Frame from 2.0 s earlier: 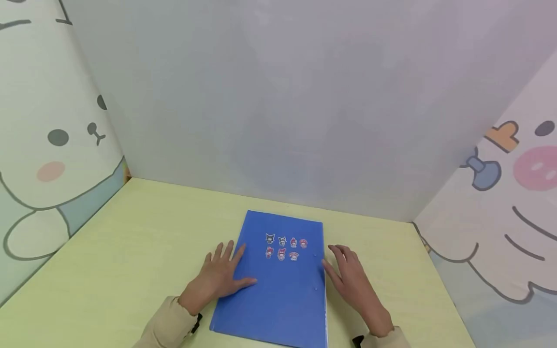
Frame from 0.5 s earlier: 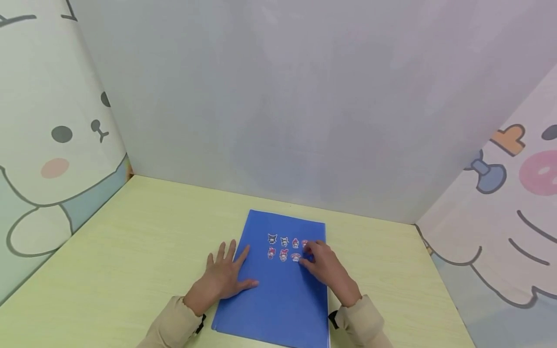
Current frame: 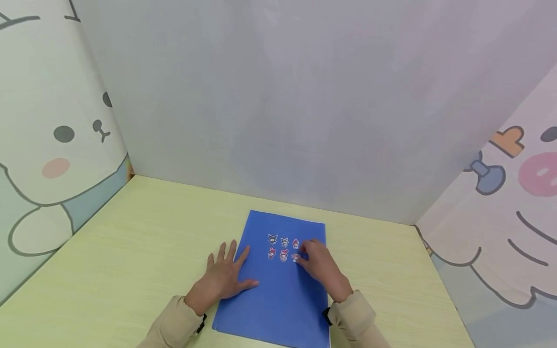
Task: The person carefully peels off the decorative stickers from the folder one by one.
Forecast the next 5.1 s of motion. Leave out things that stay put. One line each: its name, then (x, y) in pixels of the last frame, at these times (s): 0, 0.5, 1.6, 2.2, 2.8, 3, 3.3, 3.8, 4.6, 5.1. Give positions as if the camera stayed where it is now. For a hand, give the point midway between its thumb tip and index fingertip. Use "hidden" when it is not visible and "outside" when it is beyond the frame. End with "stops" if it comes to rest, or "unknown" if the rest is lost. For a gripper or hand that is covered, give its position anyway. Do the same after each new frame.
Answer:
pale pink and white cartoon sticker: (295, 257) (295, 257) (299, 256) (315, 251) (331, 249) (335, 249) (341, 250) (352, 254) (354, 257) hidden
right hand: (299, 261) (298, 261) (302, 258) (319, 253) (335, 252) (340, 252) (346, 253) (355, 257) (359, 261) (355, 257)

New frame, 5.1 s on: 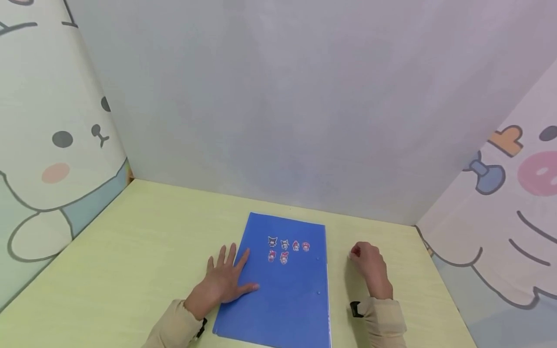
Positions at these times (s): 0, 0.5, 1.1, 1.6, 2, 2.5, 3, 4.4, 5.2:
right hand: (355, 259) (350, 254) (337, 252) (324, 249) (316, 252) (313, 254) (311, 252) stops

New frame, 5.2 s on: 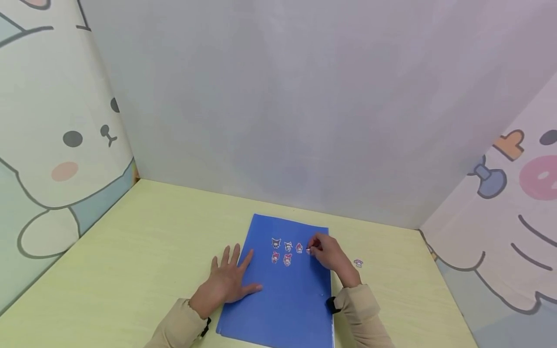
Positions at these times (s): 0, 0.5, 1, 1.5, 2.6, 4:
round pink cartoon sticker: (309, 250) (309, 251) (312, 250) (320, 254) (342, 250) (345, 255)
right hand: (312, 252) (312, 251) (315, 250) (322, 253) (345, 249) (350, 254)

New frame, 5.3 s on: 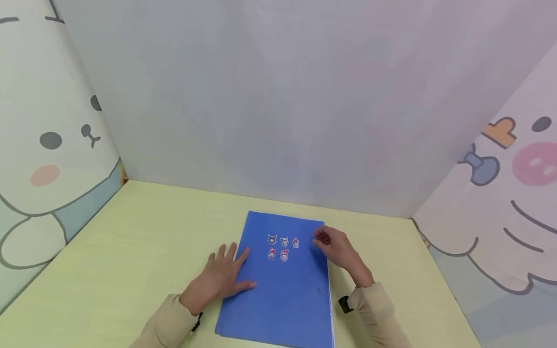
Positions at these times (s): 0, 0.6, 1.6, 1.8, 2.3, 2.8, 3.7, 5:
small pink and white cartoon sticker: (296, 243) (296, 243) (296, 243) (295, 244) (295, 245) (296, 245) (300, 247) (326, 251)
right hand: (315, 243) (306, 244) (297, 246) (297, 247) (297, 247) (298, 247) (304, 248) (331, 251)

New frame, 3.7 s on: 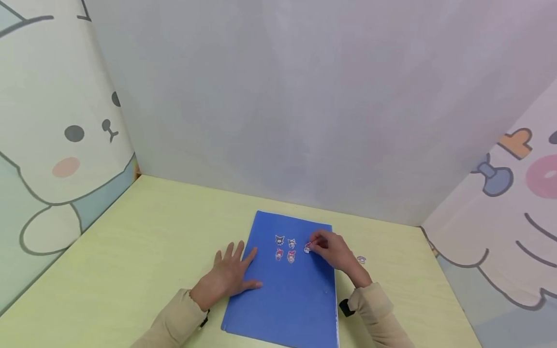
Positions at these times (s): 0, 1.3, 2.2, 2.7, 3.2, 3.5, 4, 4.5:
small pink and white cartoon sticker: (307, 248) (333, 254) (349, 258) (350, 264) stops
right hand: (311, 249) (338, 254) (351, 258) (352, 265) (353, 265) (350, 259) (338, 252) (326, 253)

